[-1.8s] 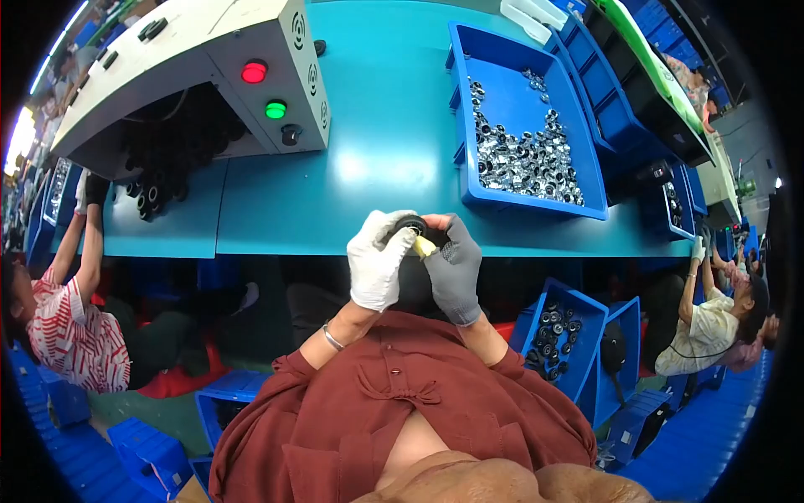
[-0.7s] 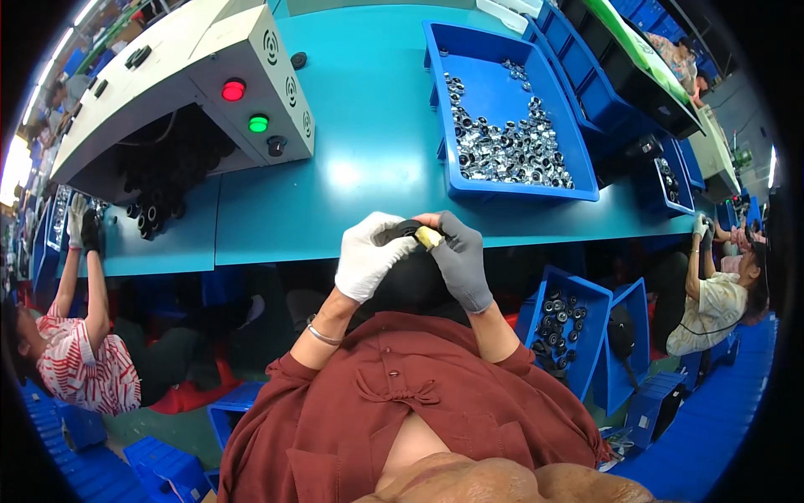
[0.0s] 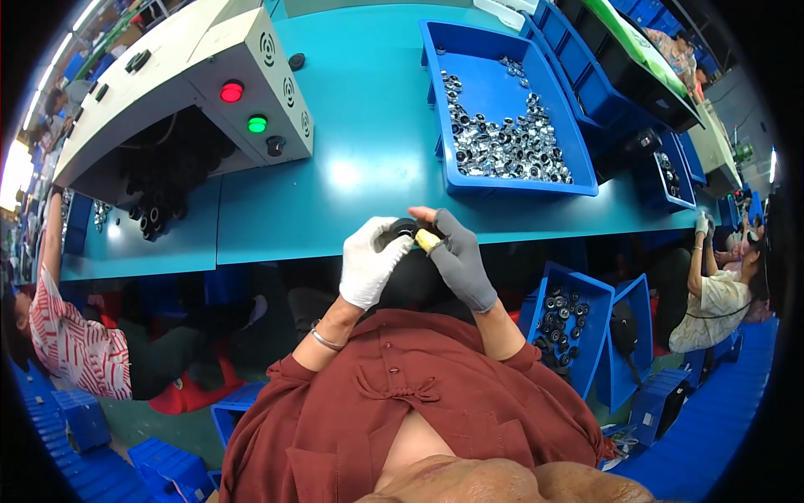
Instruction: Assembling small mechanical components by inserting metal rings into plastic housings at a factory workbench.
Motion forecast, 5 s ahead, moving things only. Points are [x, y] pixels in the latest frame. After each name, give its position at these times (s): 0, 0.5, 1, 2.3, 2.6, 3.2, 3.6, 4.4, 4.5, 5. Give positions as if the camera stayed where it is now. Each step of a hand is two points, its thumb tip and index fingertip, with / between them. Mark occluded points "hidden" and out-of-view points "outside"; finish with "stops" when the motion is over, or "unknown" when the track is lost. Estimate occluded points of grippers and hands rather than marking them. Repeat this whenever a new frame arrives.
black plastic wheel housing: [404, 229] [406, 238] [405, 238] [419, 249] [415, 249] [417, 253] [416, 246] [405, 245] [401, 242] [397, 240]
left hand: [409, 241]/[405, 227] [408, 247]/[408, 238] [395, 236]/[402, 234] [400, 239]/[422, 236] [394, 237]/[419, 238] [394, 241]/[417, 242] [393, 236]/[419, 238] [407, 247]/[409, 239] [403, 243]/[405, 234] [400, 244]/[399, 225]
right hand: [426, 236]/[414, 216] [426, 241]/[412, 228] [423, 247]/[409, 228] [423, 262]/[422, 239] [423, 263]/[417, 240] [419, 265]/[415, 241] [427, 261]/[421, 233] [422, 257]/[424, 242] [419, 255]/[423, 239] [424, 241]/[416, 223]

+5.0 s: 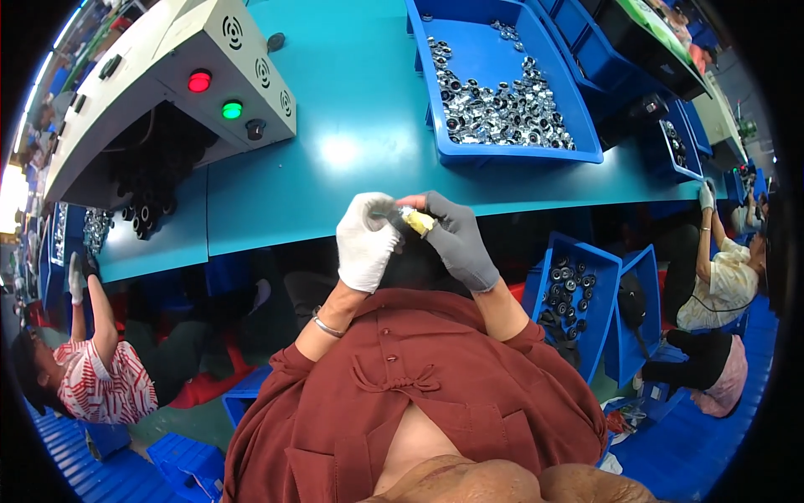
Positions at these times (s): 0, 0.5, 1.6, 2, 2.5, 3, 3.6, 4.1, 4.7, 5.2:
black plastic wheel housing: [389, 216] [403, 227] [410, 204] [406, 209] [398, 201] [400, 218] [392, 247] [404, 253] [417, 260] [425, 204]
left hand: [393, 220]/[391, 200] [408, 228]/[409, 211] [409, 211]/[412, 203] [404, 216]/[402, 204] [396, 204]/[395, 190] [406, 225]/[406, 212] [403, 246]/[397, 236] [401, 263]/[400, 249] [413, 267]/[410, 253] [411, 213]/[420, 195]
right hand: [418, 216]/[409, 198] [421, 223]/[413, 213] [429, 221]/[427, 204] [418, 226]/[419, 200] [414, 219]/[412, 199] [421, 233]/[417, 217] [419, 256]/[411, 244] [424, 258]/[410, 251] [429, 267]/[427, 253] [438, 212]/[441, 194]

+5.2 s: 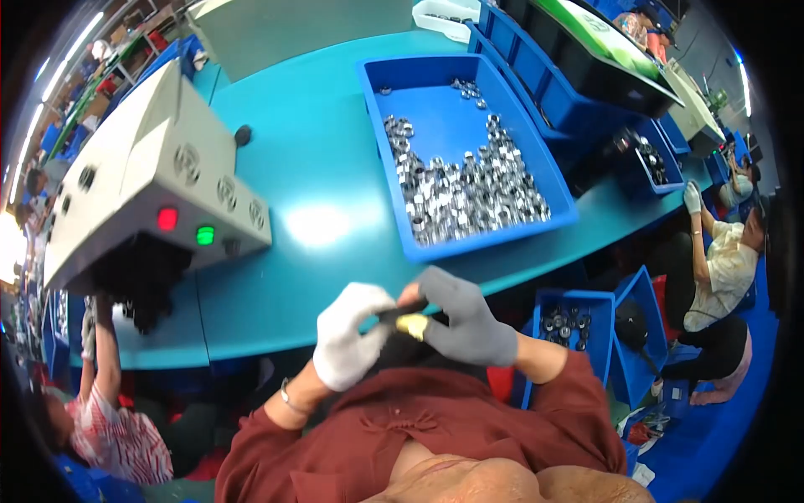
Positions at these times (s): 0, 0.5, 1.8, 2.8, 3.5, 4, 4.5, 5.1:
black plastic wheel housing: [397, 313] [364, 216] [381, 237] hidden hidden hidden hidden hidden
blue tray of metal rings: [461, 151] [461, 151] [461, 151] [453, 146] [462, 146] [434, 200] [437, 203] [442, 199]
black fabric pouch with cable: [560, 401] [560, 401] [560, 401] [560, 401] [560, 401] [560, 401] [528, 415] [519, 417]
left hand: [386, 319]/[391, 306] [356, 235]/[355, 207] [379, 233]/[377, 238] [384, 214]/[348, 181] [367, 235]/[361, 228] [352, 267]/[336, 274] [349, 261]/[328, 270] [350, 260]/[328, 269]
right hand: [410, 320]/[410, 305] [381, 220]/[373, 202] [568, 228]/[551, 231] [539, 254]/[536, 236] [561, 258]/[561, 251] [598, 367]/[594, 366] [544, 427]/[540, 440] [527, 427]/[533, 449]

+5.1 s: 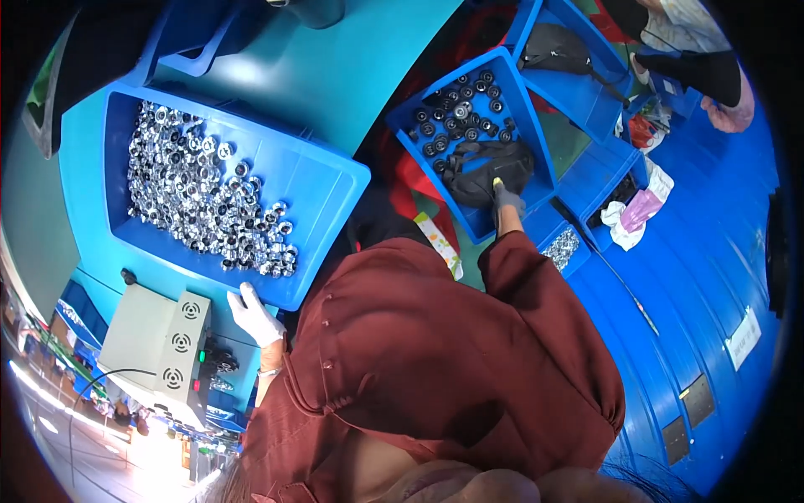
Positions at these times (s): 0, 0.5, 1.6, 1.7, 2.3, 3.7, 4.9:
blue tray of metal rings: [226, 195] [231, 189] [199, 225] [199, 225] [199, 225] [199, 225] [208, 186]
black fabric pouch with cable: [489, 174] [494, 176] [223, 318] [215, 317] [272, 389] [225, 261] [225, 285]
left hand: [240, 284]/[241, 285] [245, 280]/[246, 281] [267, 296]/[269, 286] [267, 299]/[269, 288] [267, 300]/[269, 289] [269, 311]/[271, 300] [284, 241]/[288, 229]
right hand: [499, 186]/[517, 203] [507, 192]/[501, 198] [261, 189]/[293, 186] [243, 185]/[276, 181] [367, 107]/[429, 119] [265, 127]/[287, 115] [202, 167]/[175, 158]

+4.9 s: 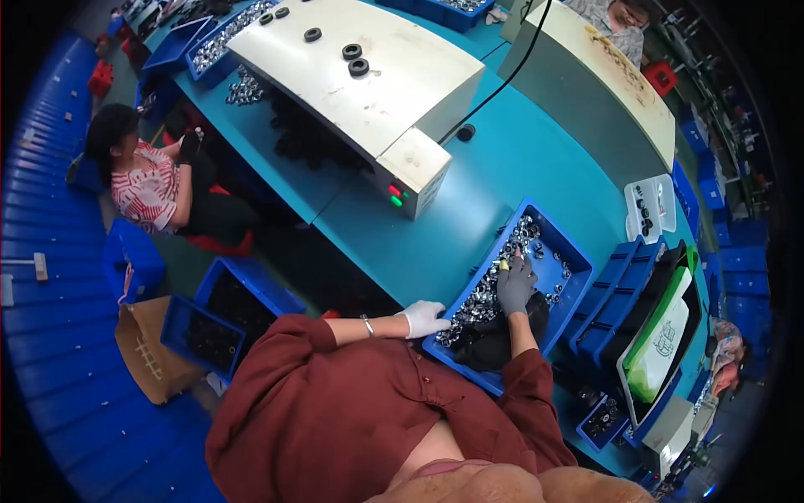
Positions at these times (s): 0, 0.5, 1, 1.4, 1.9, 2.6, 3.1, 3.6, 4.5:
black plastic wheel housing: hidden [405, 267] [421, 261] [394, 276] [390, 278] [439, 287] [419, 267] [431, 266] [432, 259]
left hand: [449, 324]/[441, 315] [397, 228]/[432, 249] [415, 256]/[427, 247] [394, 273]/[400, 273] [386, 273]/[392, 272] [433, 274]/[434, 281] [415, 273]/[418, 268] [423, 263]/[425, 259] [427, 263]/[428, 259]
right hand: [504, 269]/[520, 251] [486, 270]/[481, 261] [424, 263]/[429, 259] [438, 311]/[461, 311] [432, 339]/[451, 338] [453, 281]/[444, 282] [430, 267]/[422, 266] [443, 268]/[437, 263] [445, 269]/[440, 254]

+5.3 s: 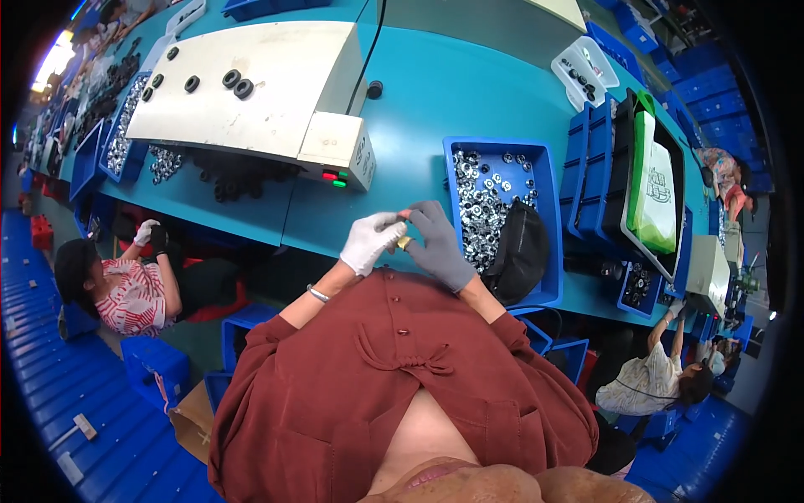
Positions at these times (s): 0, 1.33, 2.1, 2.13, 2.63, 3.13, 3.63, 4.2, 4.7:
black plastic wheel housing: [400, 226] [463, 218] [490, 172] [483, 173] [464, 216] [499, 214] [569, 336] hidden hidden
black plastic wheel housing: hidden hidden hidden hidden hidden hidden [303, 235] [327, 242] [328, 243]
left hand: [400, 222]/[404, 222] [386, 226]/[397, 233] [294, 180]/[290, 171] [297, 175]/[293, 165] [306, 168]/[294, 157] [298, 184]/[293, 183] [305, 236]/[302, 237] [324, 244]/[322, 242] [327, 247]/[325, 245]
right hand: [405, 237]/[405, 213] [454, 226]/[463, 210] [506, 169]/[494, 159] [500, 168]/[487, 157] [466, 219]/[463, 213] [509, 223]/[503, 207] [582, 332]/[573, 325] [466, 342]/[478, 345] [443, 349]/[450, 352]

